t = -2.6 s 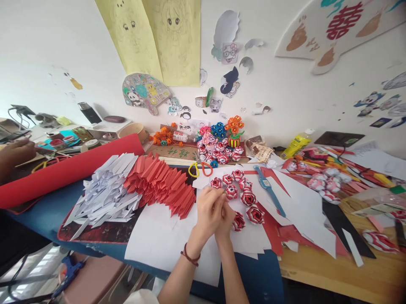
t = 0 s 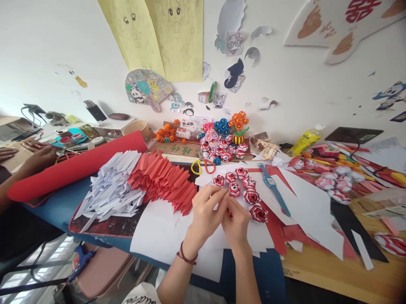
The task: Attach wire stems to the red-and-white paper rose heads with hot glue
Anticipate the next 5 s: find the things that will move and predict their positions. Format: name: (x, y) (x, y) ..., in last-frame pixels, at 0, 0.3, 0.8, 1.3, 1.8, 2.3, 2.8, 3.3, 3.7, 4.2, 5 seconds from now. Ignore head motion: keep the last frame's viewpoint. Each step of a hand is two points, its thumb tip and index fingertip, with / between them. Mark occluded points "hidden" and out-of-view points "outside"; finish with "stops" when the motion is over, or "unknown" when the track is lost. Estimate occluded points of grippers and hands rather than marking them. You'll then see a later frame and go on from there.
bunch of thin wire stems: (227, 192) (225, 189) (217, 186) (217, 183) (217, 184) (217, 185) (216, 183) (215, 184) (217, 187) (217, 193) (203, 194)
left hand: (225, 196)/(229, 195) (224, 196)/(231, 193) (224, 197)/(228, 196) (222, 196)/(227, 192) (221, 196)/(228, 193) (222, 196)/(228, 195) (222, 195)/(226, 196) (223, 197)/(226, 199) (224, 201)/(228, 200) (220, 213)/(220, 216) (205, 205)/(204, 213)
right hand: (223, 201)/(218, 205) (223, 201)/(217, 204) (222, 201)/(216, 203) (222, 200)/(218, 206) (221, 200)/(219, 207) (220, 200)/(219, 210) (219, 200)/(217, 206) (218, 201)/(215, 204) (221, 201)/(219, 208) (221, 199)/(225, 210) (239, 221)/(243, 210)

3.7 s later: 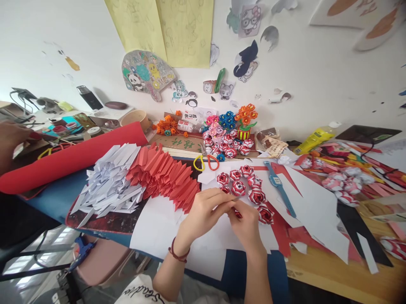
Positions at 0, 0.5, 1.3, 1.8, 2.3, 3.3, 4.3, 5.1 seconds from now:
bunch of thin wire stems: (235, 199) (232, 203) (210, 197) (214, 199) (217, 197) stops
red-and-white paper rose head: (237, 214) (237, 214) (237, 214) (238, 218) (236, 213) (264, 202) (283, 198) (274, 200)
left hand: (233, 205)/(237, 204) (226, 216)/(226, 217) (208, 203)/(207, 212) (211, 204)/(210, 211) (209, 202)/(208, 205) (207, 197)/(211, 202) (209, 203)/(218, 202) (218, 211)/(224, 209)
right hand: (227, 203)/(225, 209) (228, 201)/(231, 212) (246, 223)/(249, 212) (235, 224)/(240, 207) (234, 220)/(239, 202) (274, 209)/(260, 192) (294, 205)/(274, 191) (290, 203)/(271, 196)

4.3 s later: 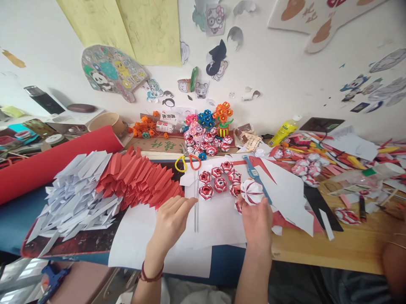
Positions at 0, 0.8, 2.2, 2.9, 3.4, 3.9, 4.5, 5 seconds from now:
red-and-white paper rose head: (251, 192) (246, 194) (244, 180) (228, 157) (234, 164) (232, 169) (226, 205) (221, 208)
left hand: (189, 205)/(197, 203) (198, 211)/(204, 209) (205, 207)/(208, 209) (204, 196)/(208, 199) (194, 197)/(196, 196) (185, 199)/(188, 197) (216, 211)/(212, 198) (224, 216)/(217, 202)
right hand: (264, 196)/(248, 185) (262, 194)/(246, 189) (242, 187)/(245, 164) (226, 168)/(225, 149) (242, 164)/(231, 164) (242, 165)/(229, 169) (234, 196)/(219, 209) (231, 223)/(235, 205)

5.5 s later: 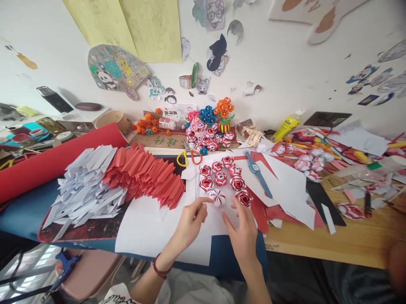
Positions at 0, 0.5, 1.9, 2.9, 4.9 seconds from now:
left hand: (207, 205)/(213, 202) (214, 219)/(226, 227) (194, 200)/(195, 209) (182, 215)/(180, 229) unknown
right hand: (224, 212)/(232, 195) (223, 219)/(216, 210) (210, 202)/(199, 194) (203, 234)/(203, 224) (196, 221)/(193, 212)

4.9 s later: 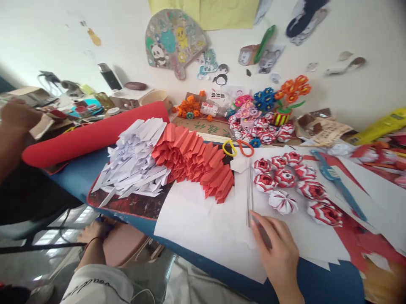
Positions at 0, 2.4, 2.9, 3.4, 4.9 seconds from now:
blue hot glue gun: hidden (88, 286) (136, 277) outside (176, 255)
right hand: (255, 224)/(252, 213) (258, 228)/(256, 220) (192, 292)/(185, 271) (218, 262)/(207, 246) outside/(179, 301)

